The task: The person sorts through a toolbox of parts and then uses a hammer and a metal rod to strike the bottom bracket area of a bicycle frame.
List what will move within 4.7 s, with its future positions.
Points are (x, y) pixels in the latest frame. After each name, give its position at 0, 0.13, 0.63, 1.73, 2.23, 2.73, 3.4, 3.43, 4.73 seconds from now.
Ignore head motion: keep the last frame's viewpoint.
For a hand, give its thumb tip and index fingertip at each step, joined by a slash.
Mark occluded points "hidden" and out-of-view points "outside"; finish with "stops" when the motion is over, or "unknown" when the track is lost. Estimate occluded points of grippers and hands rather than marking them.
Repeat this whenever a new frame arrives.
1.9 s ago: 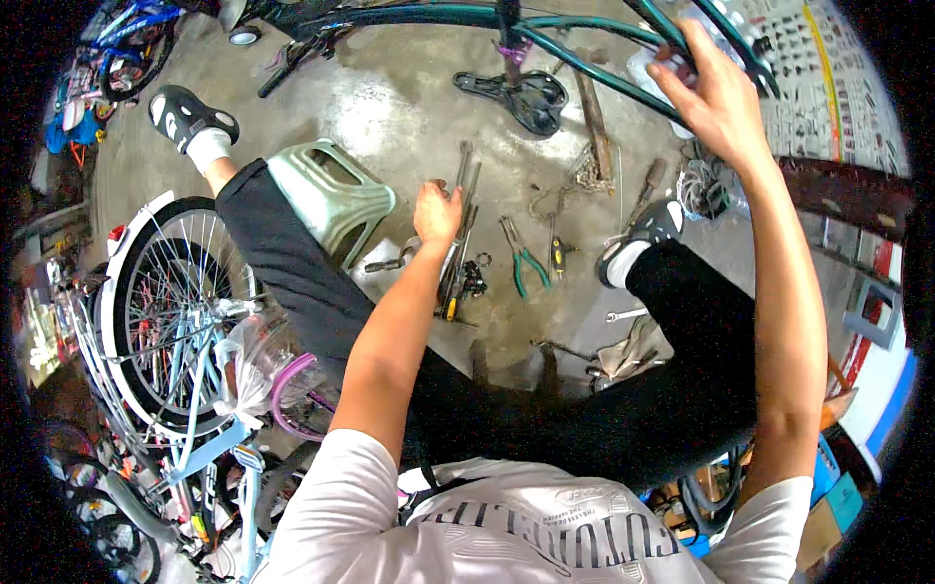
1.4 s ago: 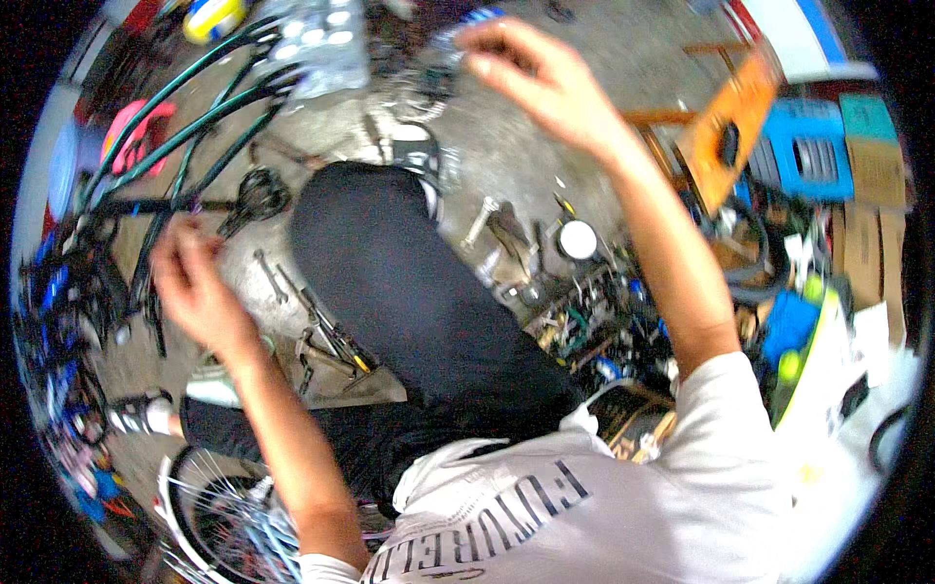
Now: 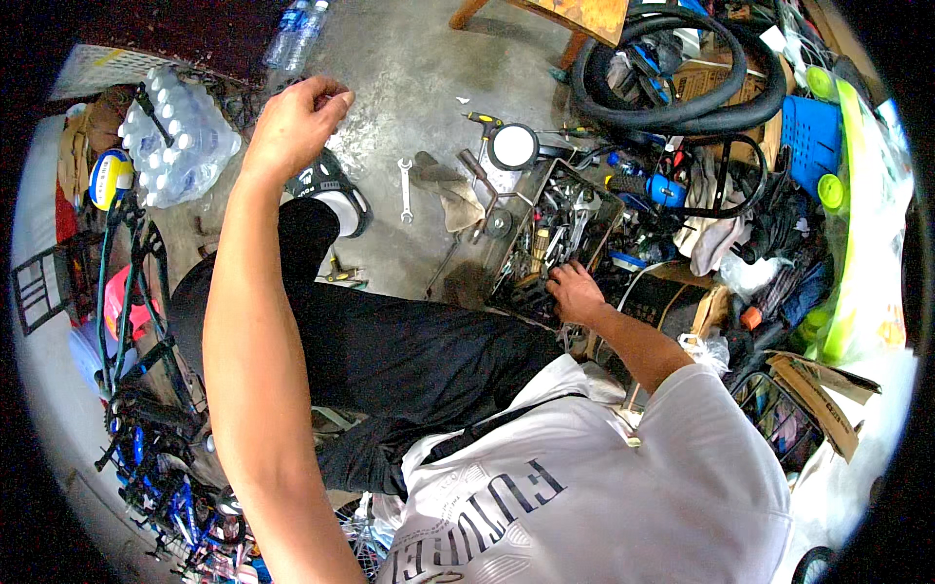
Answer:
left hand: (346, 99)/(332, 96) (344, 99)/(331, 97) (333, 108)/(325, 104) (342, 116)/(332, 115) (333, 120)/(326, 121) (337, 124)/(326, 120) (298, 136)/(293, 132) (295, 139)/(291, 136) (324, 130)/(319, 127)
right hand: (559, 307)/(552, 284) (546, 310)/(543, 288) (531, 303)/(531, 285) (564, 253)/(573, 237) (534, 260)/(536, 237) (551, 307)/(528, 286) (557, 259)/(582, 256) (556, 257)/(583, 256) (558, 306)/(555, 301)

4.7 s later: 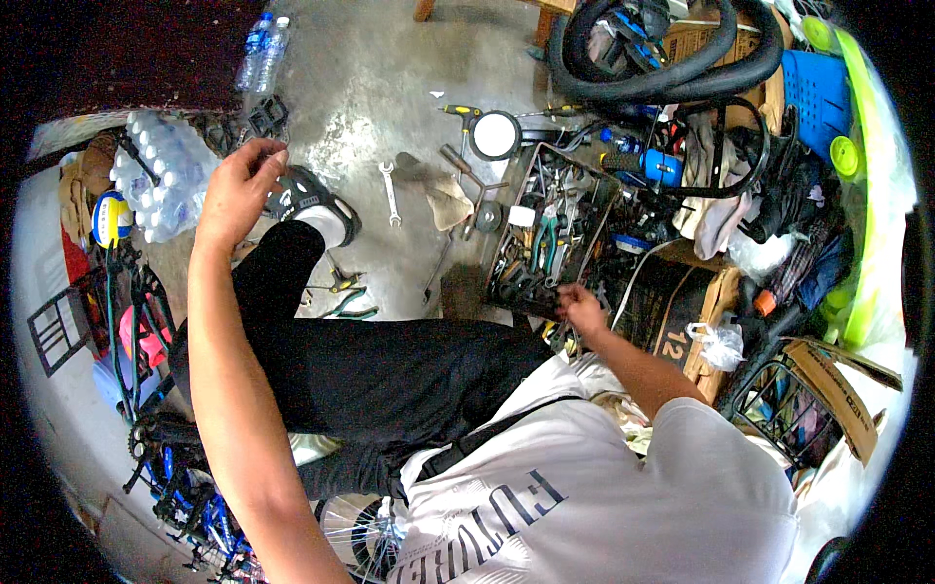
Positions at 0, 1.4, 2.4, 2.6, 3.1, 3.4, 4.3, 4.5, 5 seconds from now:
left hand: (282, 155)/(280, 151) (277, 163)/(275, 160) (277, 171)/(274, 167) (278, 171)/(276, 167) (275, 175)/(273, 172) (269, 179)/(267, 176) (267, 199)/(266, 197) (261, 205)/(261, 203) (263, 208)/(265, 206)
right hand: (563, 294)/(559, 289) (526, 308)/(534, 310) (551, 275)/(549, 279) (564, 278)/(569, 277) (528, 268)/(513, 248) (549, 256)/(530, 244) (523, 296)/(512, 288) (558, 289)/(552, 283) (563, 287)/(557, 281)

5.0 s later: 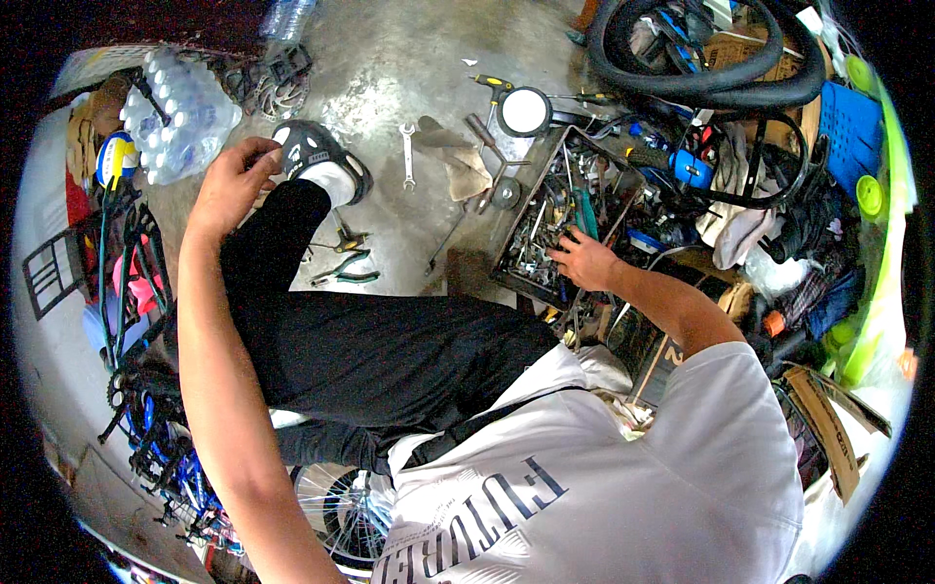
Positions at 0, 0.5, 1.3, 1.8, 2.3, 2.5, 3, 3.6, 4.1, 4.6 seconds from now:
left hand: (274, 152)/(276, 152) (202, 113)/(196, 98) (347, 315)/(345, 319) (309, 302)/(295, 306) (245, 239)/(236, 228) (237, 70)/(230, 57) (484, 215)/(482, 189) (493, 202)/(481, 190) (495, 213)/(482, 202) (504, 221)/(496, 208)
right hand: (572, 276)/(566, 269) (560, 265)/(539, 242) (541, 196)/(537, 171) (570, 232)/(577, 209) (522, 217)/(545, 211) (514, 219)/(535, 211) (564, 203)/(585, 184) (558, 212)/(573, 181) (525, 262)/(557, 228) (541, 216)/(583, 210)

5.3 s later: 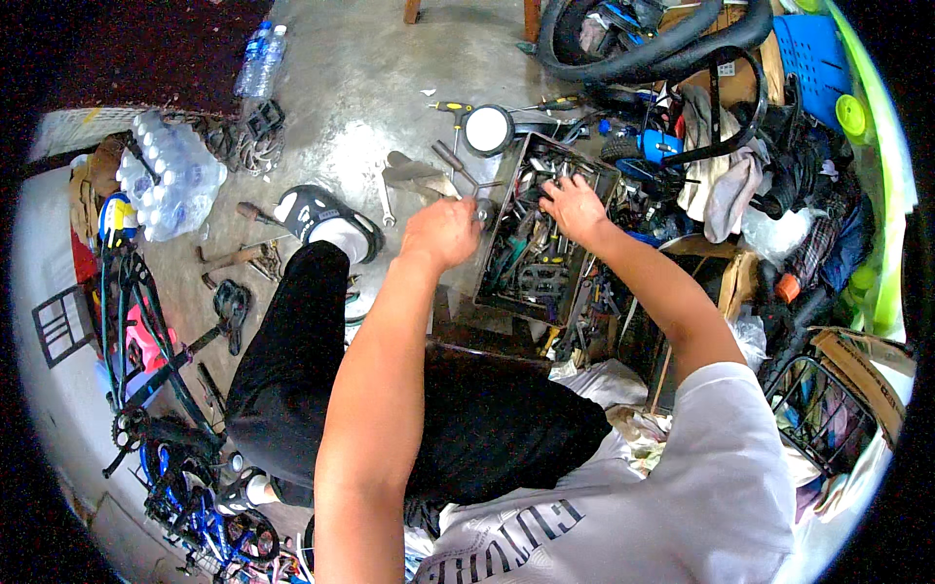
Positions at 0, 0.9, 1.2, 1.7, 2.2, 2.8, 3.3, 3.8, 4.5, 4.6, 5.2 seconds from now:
left hand: (476, 225)/(467, 214) (468, 220)/(455, 212) (469, 229)/(457, 222) (464, 225)/(453, 216) (470, 219)/(457, 212) (470, 215)/(461, 208) (520, 185)/(524, 169) (495, 180)/(506, 169) (529, 184)/(536, 177) (528, 183)/(535, 177) (450, 198)/(445, 189)
right hand: (557, 211)/(550, 203) (542, 223)/(549, 206) (574, 237)/(565, 222) (535, 176)/(534, 167) (541, 190)/(538, 171) (580, 210)/(580, 201) (592, 230)/(594, 232) (609, 221)/(572, 216) (593, 234)/(564, 227) (597, 235)/(560, 226) (570, 275)/(580, 259)

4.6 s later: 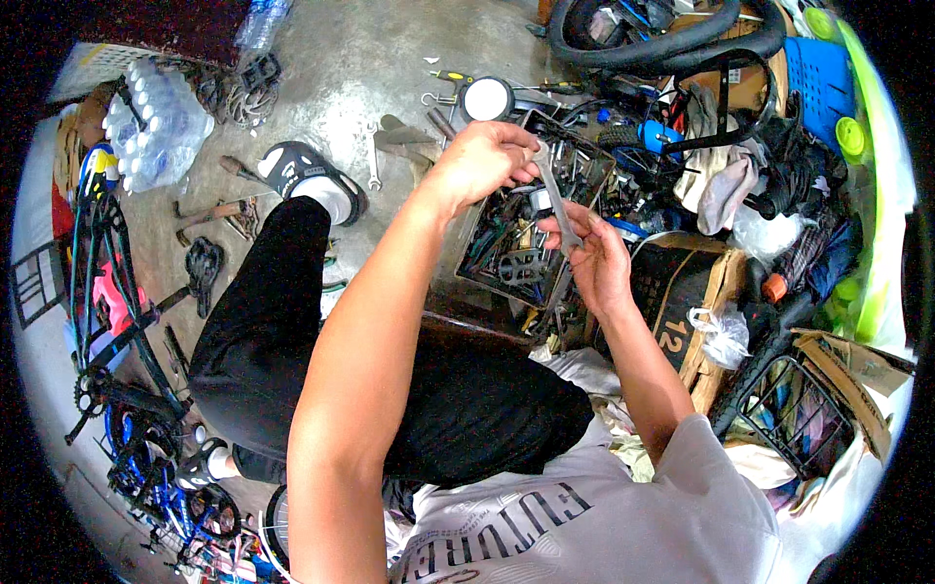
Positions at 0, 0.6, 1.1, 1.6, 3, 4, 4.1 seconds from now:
metal toolbox full of tools: (532, 219) (532, 219) (532, 219) (532, 219) (506, 192) hidden hidden
flat steel wrench: (554, 196) hidden hidden hidden hidden (95, 385) (103, 392)
left hand: (529, 153)/(535, 150) (444, 164)/(439, 156) (439, 170)/(433, 168) (422, 185)/(416, 179) (421, 200)/(410, 187) (72, 361)/(69, 342) (94, 384)/(92, 371)
right hand: (593, 213)/(556, 202) (555, 257)/(567, 243) (495, 201)/(509, 163) (543, 249)/(530, 207) (565, 223)/(567, 226) (108, 367)/(92, 351) (94, 350)/(83, 336)

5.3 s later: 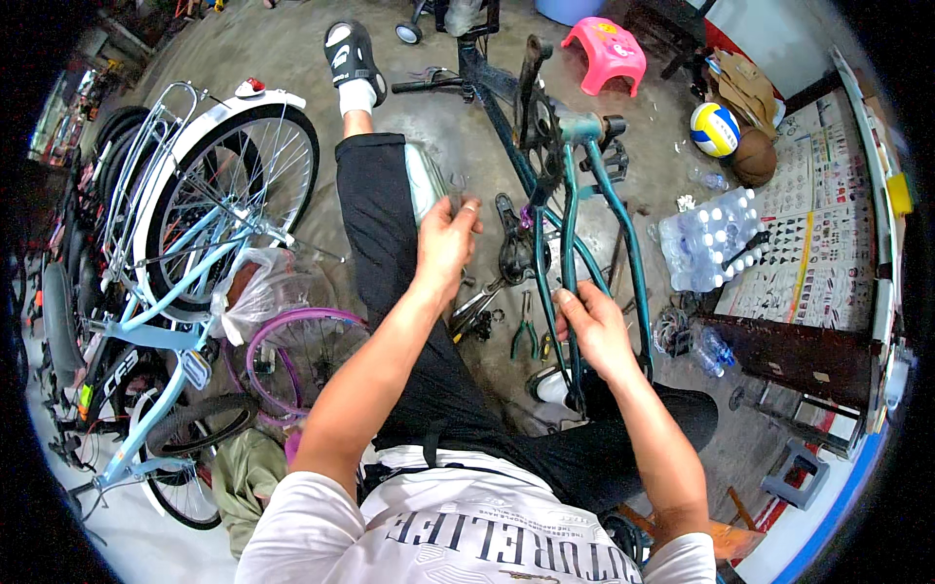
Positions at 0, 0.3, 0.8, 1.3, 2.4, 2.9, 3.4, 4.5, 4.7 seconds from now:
teal bicycle frame: (570, 190) (553, 151) (551, 187) (537, 177) (537, 184) (545, 185) (544, 185) (552, 172) (552, 172)
flat steel wrench: (456, 207) (466, 190) (490, 198) (650, 225) (656, 95) (642, 36) (651, 40) (705, 238) (689, 249)
left hand: (473, 202)/(477, 204) (483, 193)/(489, 194) (511, 197)/(513, 195) (658, 231)/(643, 207) (505, 245)/(490, 210) (502, 239)/(488, 206) (502, 205)/(497, 196) (690, 286)/(676, 277) (687, 293)/(679, 286)
right hand: (564, 290)/(569, 311) (539, 242)/(543, 269) (532, 285)/(543, 304) (605, 272)/(605, 246) (667, 119)/(663, 129) (647, 47)/(643, 63) (647, 59)/(658, 80) (714, 239)/(690, 228) (710, 241)/(681, 227)

